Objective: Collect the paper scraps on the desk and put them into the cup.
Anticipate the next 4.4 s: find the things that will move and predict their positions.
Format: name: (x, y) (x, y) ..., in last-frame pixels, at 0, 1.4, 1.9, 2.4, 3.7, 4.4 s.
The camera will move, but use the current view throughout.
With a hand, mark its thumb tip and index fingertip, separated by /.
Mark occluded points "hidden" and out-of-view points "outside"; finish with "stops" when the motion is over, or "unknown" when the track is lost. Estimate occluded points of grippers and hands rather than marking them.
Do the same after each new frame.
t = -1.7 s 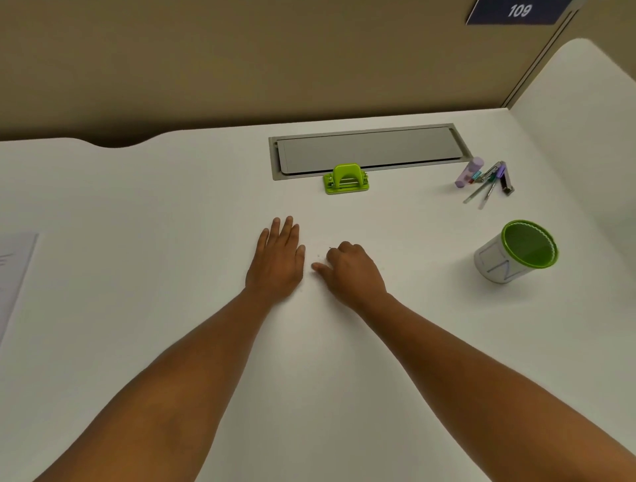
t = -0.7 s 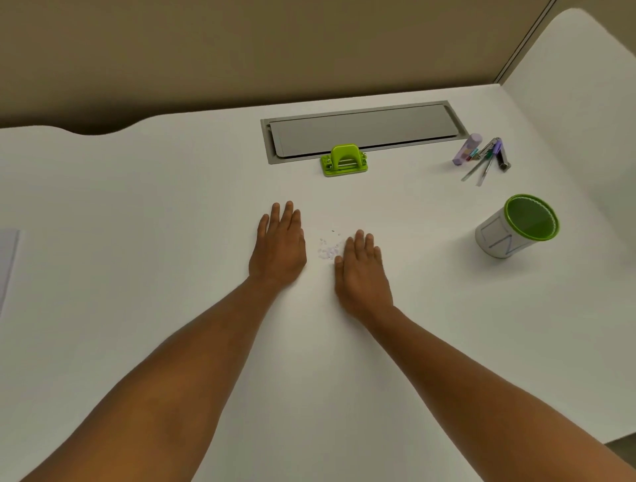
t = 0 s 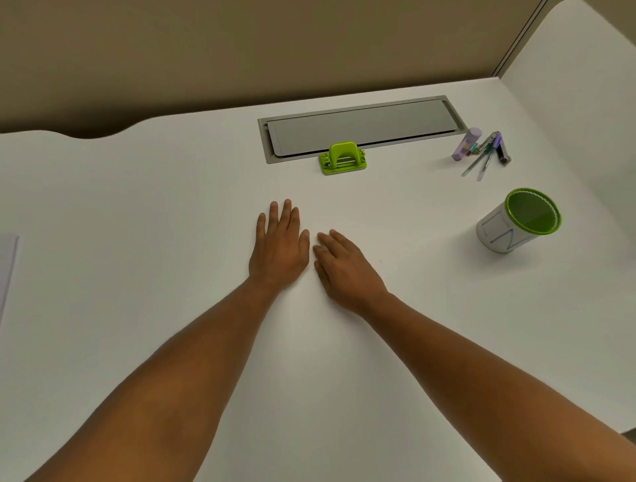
right hand: (321, 261)/(318, 242) (362, 258)/(354, 258) (412, 224)/(409, 219) (544, 197)/(539, 200) (377, 199)/(389, 181) (343, 269)/(347, 243)

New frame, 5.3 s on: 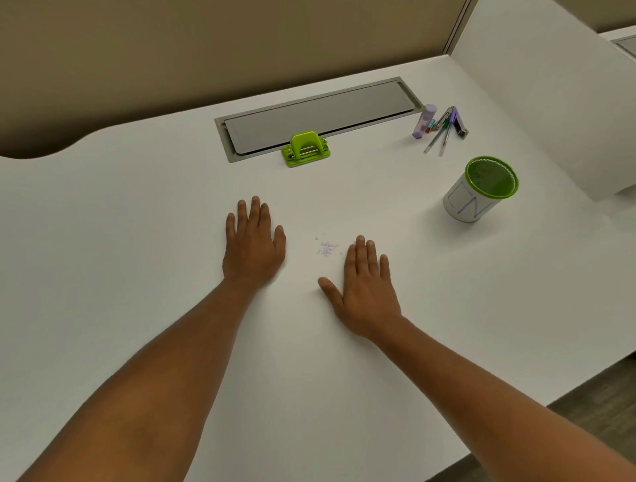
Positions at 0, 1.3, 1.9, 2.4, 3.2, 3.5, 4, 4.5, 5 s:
right hand: (327, 277)/(355, 244) (322, 247)/(325, 237) (338, 228)/(335, 235) (476, 150)/(479, 154) (492, 164)/(483, 159) (371, 218)/(363, 216) (324, 231)/(330, 234) (330, 242)/(336, 236) (349, 239)/(343, 245)

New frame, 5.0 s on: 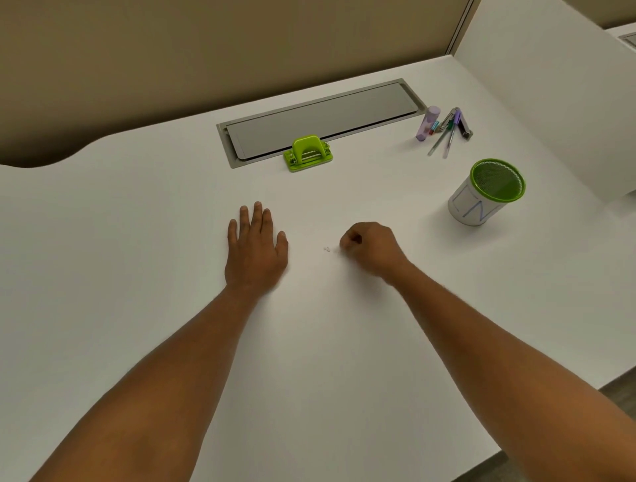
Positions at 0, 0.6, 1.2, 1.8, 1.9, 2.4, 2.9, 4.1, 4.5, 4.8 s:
small paper scraps: (338, 247) (458, 169) (381, 250) stops
right hand: (352, 244)/(346, 250) (439, 170)/(439, 172) (518, 167)/(507, 162) (400, 213)/(392, 210) (363, 239)/(355, 235) (355, 248)/(346, 252) (355, 247)/(354, 251) (507, 172)/(500, 170) (412, 210)/(414, 209) (377, 252)/(370, 258)

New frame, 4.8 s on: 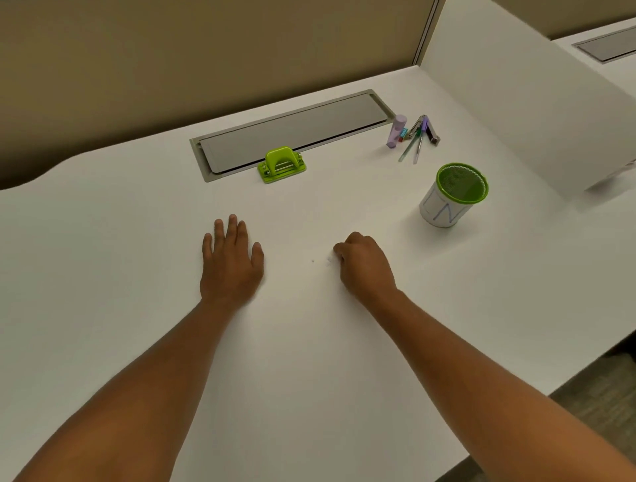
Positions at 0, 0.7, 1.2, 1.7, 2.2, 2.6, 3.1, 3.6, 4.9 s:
small paper scraps: (330, 258) (330, 258) (337, 254) (342, 251) (339, 263) (339, 263) (339, 263) (336, 264) (335, 258)
right hand: (352, 259)/(345, 264) (358, 260)/(343, 249) (330, 265)/(337, 267) (343, 248)/(345, 256) (461, 154)/(464, 164) (473, 165)/(462, 161) (348, 251)/(362, 259) (340, 256)/(355, 263) (479, 170)/(469, 166)

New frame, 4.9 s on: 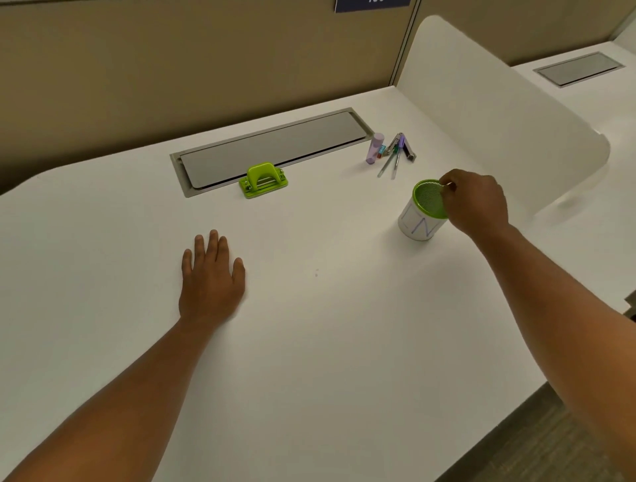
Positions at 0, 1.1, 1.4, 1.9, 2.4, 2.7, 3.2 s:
right hand: (451, 187)/(442, 183) (313, 270)/(332, 269) (315, 263)/(336, 279) (365, 220)/(362, 232) (448, 188)/(441, 185) (442, 190)/(434, 182) (420, 199)/(408, 193)

